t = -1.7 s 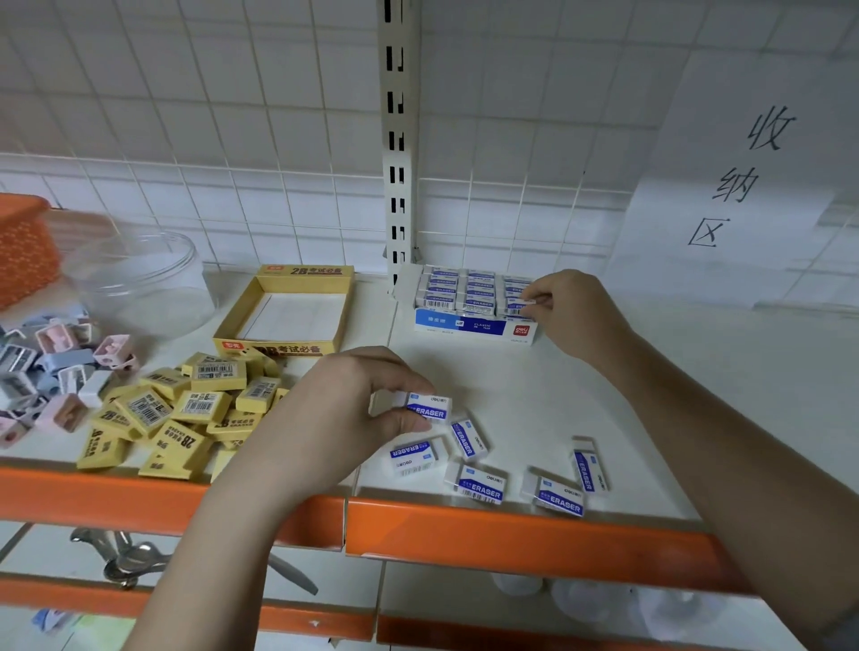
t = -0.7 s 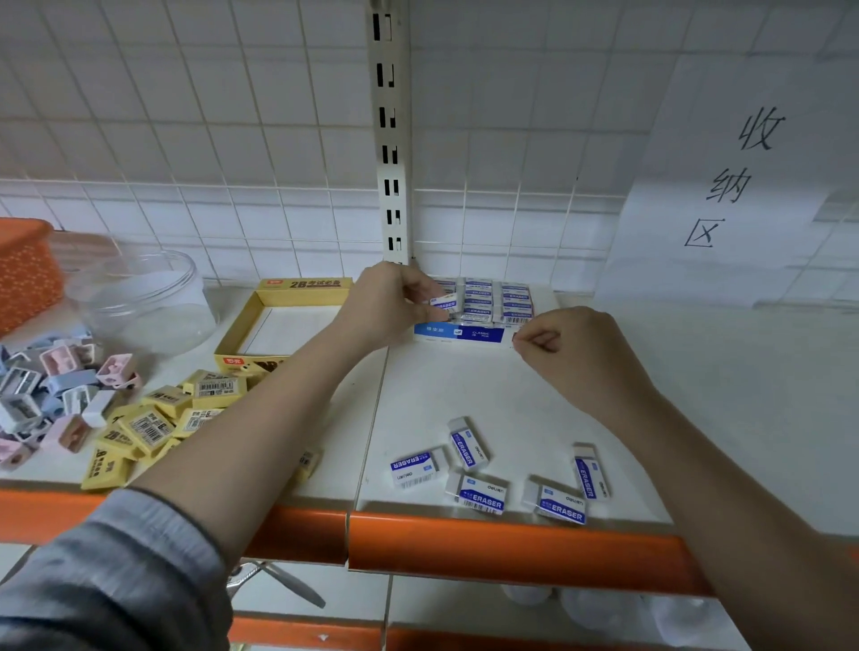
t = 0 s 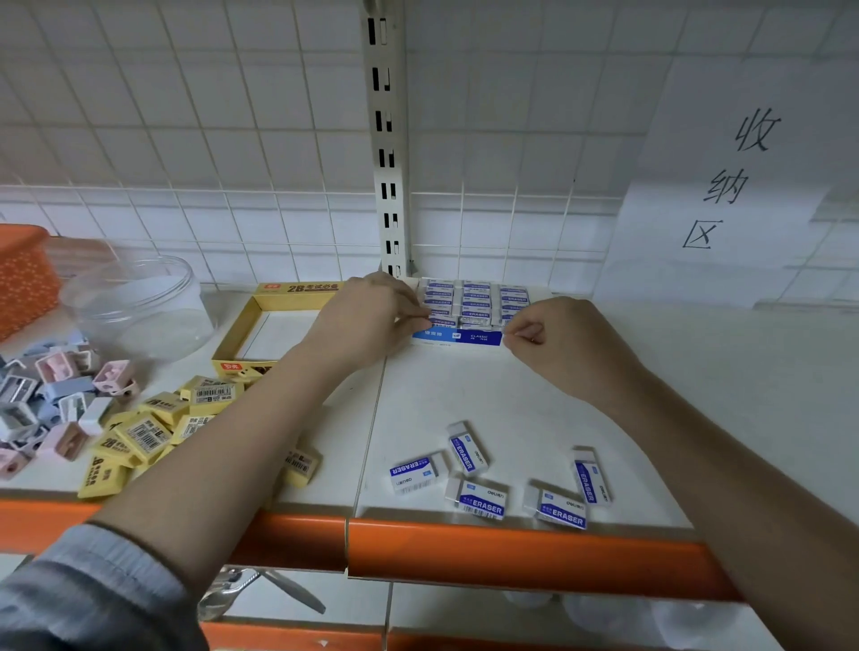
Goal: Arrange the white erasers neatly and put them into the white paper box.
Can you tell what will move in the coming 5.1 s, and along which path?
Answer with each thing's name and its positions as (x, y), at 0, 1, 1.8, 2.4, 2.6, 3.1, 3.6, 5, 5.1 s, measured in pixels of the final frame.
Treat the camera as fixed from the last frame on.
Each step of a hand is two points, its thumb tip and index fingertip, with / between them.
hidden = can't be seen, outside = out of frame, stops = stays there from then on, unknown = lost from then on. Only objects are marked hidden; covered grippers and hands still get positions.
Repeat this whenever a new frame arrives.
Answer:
white eraser in blue sleeve: (417, 472) (417, 472) (417, 472) (414, 468) (405, 438) (411, 427) (392, 437) (472, 298) (487, 288)
white eraser in blue sleeve: (589, 478) (589, 478) (589, 478) (589, 478) (597, 467) (516, 315) (479, 315) stops
left hand: (426, 316)/(427, 306) (377, 320)/(397, 303) (399, 349)/(414, 331) (440, 480)/(441, 432) (415, 452)/(423, 438) (421, 437)/(425, 420) (403, 447)/(410, 425) (467, 282)/(449, 285) (479, 266)/(465, 276)
right hand: (513, 336)/(507, 340) (470, 346)/(443, 308) (508, 374)/(488, 353) (561, 451)/(590, 427) (557, 464)/(588, 445) (507, 320)/(524, 318) (481, 313)/(470, 305) (562, 342)/(539, 337) (570, 346)/(547, 341)

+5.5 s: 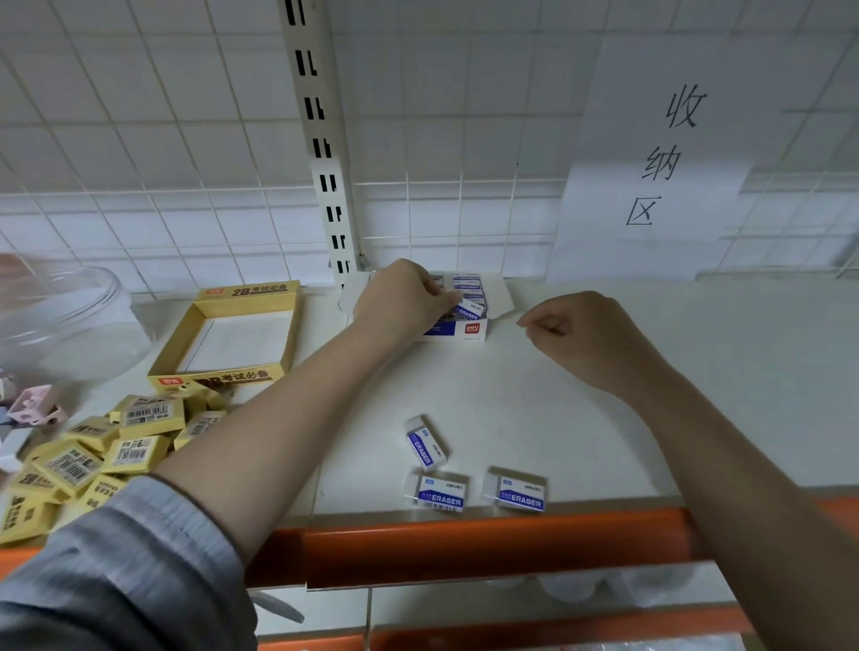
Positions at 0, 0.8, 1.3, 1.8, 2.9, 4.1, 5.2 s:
white eraser in blue sleeve: (424, 443) (424, 443) (424, 443) (424, 443) (423, 442) (346, 335) (390, 253)
white eraser in blue sleeve: (517, 491) (517, 491) (517, 491) (517, 491) (505, 488) (391, 257) (387, 272)
left hand: (456, 288)/(441, 306) (412, 322)/(420, 303) (414, 331)/(420, 297) (411, 333)/(421, 294) (399, 424)/(436, 401) (348, 337)/(346, 319) (391, 259)/(390, 251)
right hand: (535, 328)/(517, 325) (476, 279)/(478, 289) (471, 304)/(481, 306) (472, 305)/(488, 303) (500, 500)/(497, 483) (396, 262)/(393, 256) (454, 294)/(459, 295)

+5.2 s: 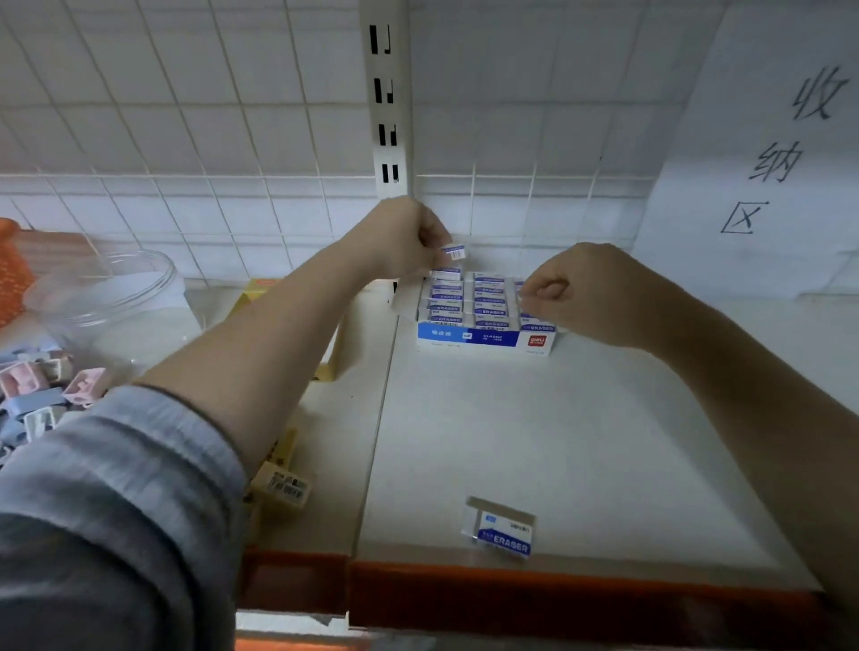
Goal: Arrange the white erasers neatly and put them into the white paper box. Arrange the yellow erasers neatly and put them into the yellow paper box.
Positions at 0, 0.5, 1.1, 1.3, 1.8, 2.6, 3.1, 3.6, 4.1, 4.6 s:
white eraser in blue sleeve: (450, 252) (495, 276) stops
white eraser in blue sleeve: (499, 530) (499, 530) (493, 529) (494, 526) (520, 328) (531, 279) stops
yellow 2B eraser: hidden hidden hidden hidden hidden hidden hidden hidden (224, 400) (177, 389)
left hand: (450, 259)/(449, 249) (493, 276)/(491, 266) (484, 265)/(489, 254) (471, 239)/(482, 239) (451, 284)/(463, 291) (421, 386)/(444, 375) (430, 355)/(443, 357) (305, 373)/(322, 360) (126, 379)/(152, 367) (39, 342)/(78, 336)
right hand: (521, 303)/(524, 303) (495, 443)/(477, 417) (482, 549)/(474, 495) (484, 543)/(484, 519) (526, 339)/(509, 325) (530, 274)/(532, 271) (533, 280)/(538, 250) (490, 368)/(484, 333) (335, 410)/(345, 366) (206, 417)/(191, 376)

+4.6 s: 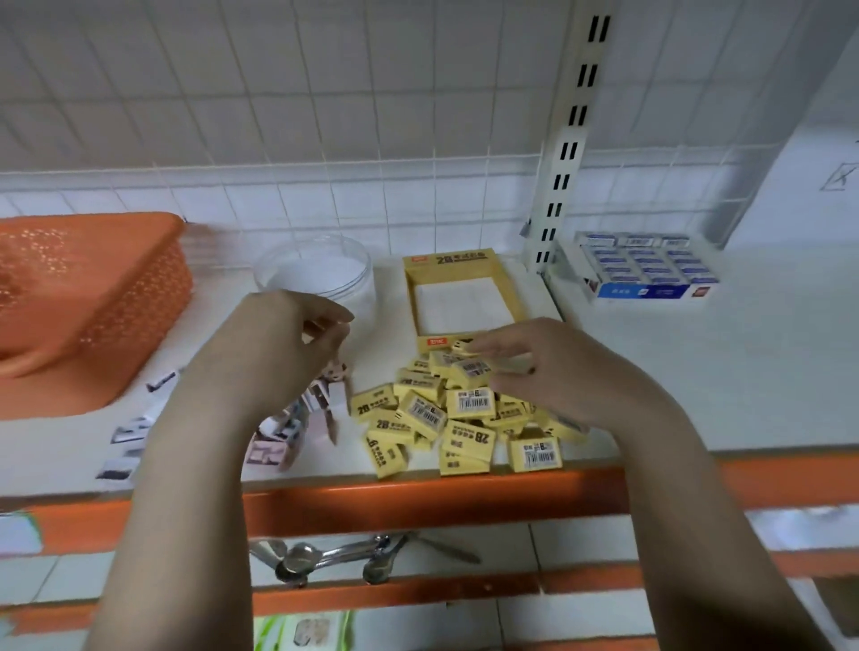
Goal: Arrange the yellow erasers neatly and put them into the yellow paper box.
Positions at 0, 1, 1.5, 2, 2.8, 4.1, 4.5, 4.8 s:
yellow 2B eraser: (467, 349) (523, 316) (537, 308) (459, 254) (420, 276) (423, 283) stops
yellow 2B eraser: (470, 372) (464, 367) (467, 366) (420, 313) (356, 281) hidden (422, 273) (426, 272)
left hand: (345, 319)/(360, 312) (458, 364)/(459, 348) (467, 374)/(466, 351) (423, 312)/(421, 325) (347, 280)/(351, 254) unknown
right hand: (486, 372)/(457, 340) (530, 306)/(513, 305) (534, 308)/(527, 307) (458, 259)/(457, 257) (428, 273)/(432, 266) (498, 347)/(490, 336) (495, 369)/(494, 344) (502, 400)/(491, 357)

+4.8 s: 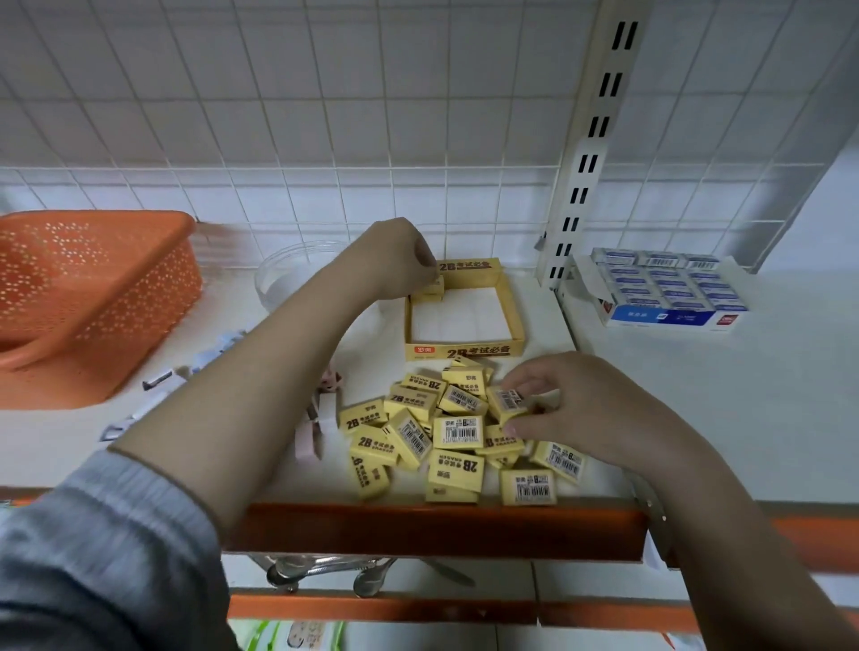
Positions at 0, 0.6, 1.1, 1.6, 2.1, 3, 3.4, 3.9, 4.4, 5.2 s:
yellow 2B eraser: (507, 401) (522, 364) (530, 344) (487, 282) (459, 288) (458, 296) stops
yellow 2B eraser: (411, 401) (411, 401) (416, 400) (403, 365) (397, 338) (461, 254) (465, 278) (458, 283) stops
yellow 2B eraser: (560, 459) (560, 459) (560, 459) (560, 459) (560, 459) (560, 459) (560, 459) (552, 455) (552, 451) (517, 317)
left hand: (435, 264)/(437, 273) (420, 366)/(438, 356) (399, 395)/(438, 364) (388, 367)/(415, 330) (378, 343)/(407, 310) (457, 263)/(462, 249) (451, 278)/(463, 259) (446, 279)/(453, 266) (457, 276)/(467, 267) (427, 427)/(443, 391)
right hand: (496, 427)/(489, 379) (527, 364)/(504, 341) (544, 340)/(523, 345) (490, 273)/(489, 275) (465, 279)/(466, 286) (504, 316)/(502, 313) (537, 435)/(527, 408) (541, 476)/(536, 433) (539, 460)/(531, 429) (506, 318)/(514, 301)

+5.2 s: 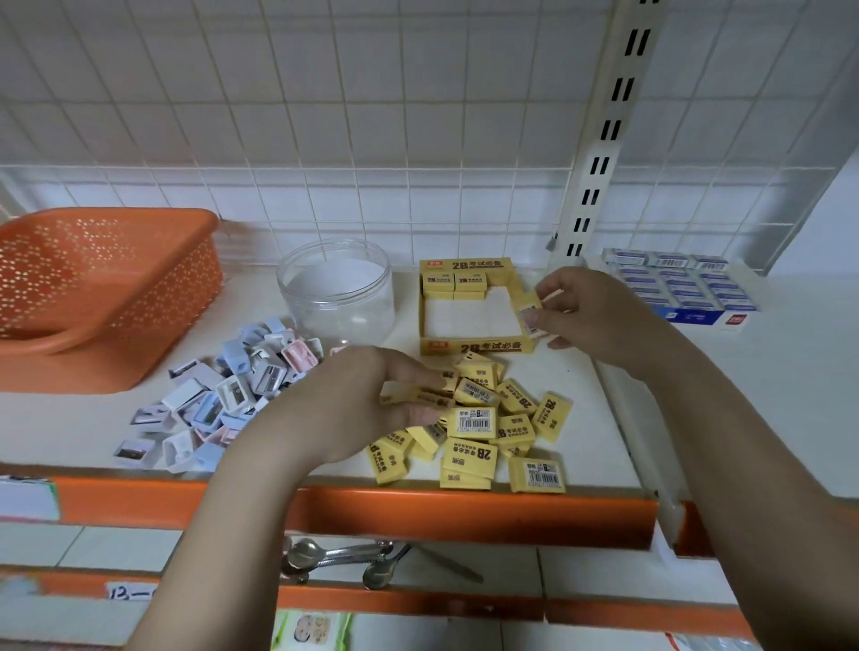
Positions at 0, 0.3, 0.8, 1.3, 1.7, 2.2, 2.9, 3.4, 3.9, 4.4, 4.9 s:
yellow 2B eraser: (529, 313) (521, 292) (511, 268) (506, 275) (514, 271) (498, 286) (495, 285) (500, 288) stops
yellow 2B eraser: (428, 431) (423, 427) (426, 417) (421, 361) (419, 342) (419, 319) (434, 320) (453, 312) (485, 254) (508, 274) (503, 278)
left hand: (442, 414)/(457, 381) (416, 437)/(441, 396) (423, 422)/(445, 404) (424, 379)/(452, 341) (408, 347)/(437, 299) (408, 333)/(428, 291) (432, 335)/(444, 293) (438, 311)/(459, 286) (477, 263)/(479, 253) (499, 274)/(500, 265) (490, 272)/(496, 265)
right hand: (518, 313)/(526, 297) (510, 283)/(516, 279) (510, 262)/(491, 252) (502, 295)/(498, 259) (513, 276)/(512, 259) (505, 282)/(512, 283) (510, 281)/(508, 287) (518, 293)/(501, 281) (543, 297)/(535, 291) (567, 433)/(533, 395) (548, 432)/(514, 398)

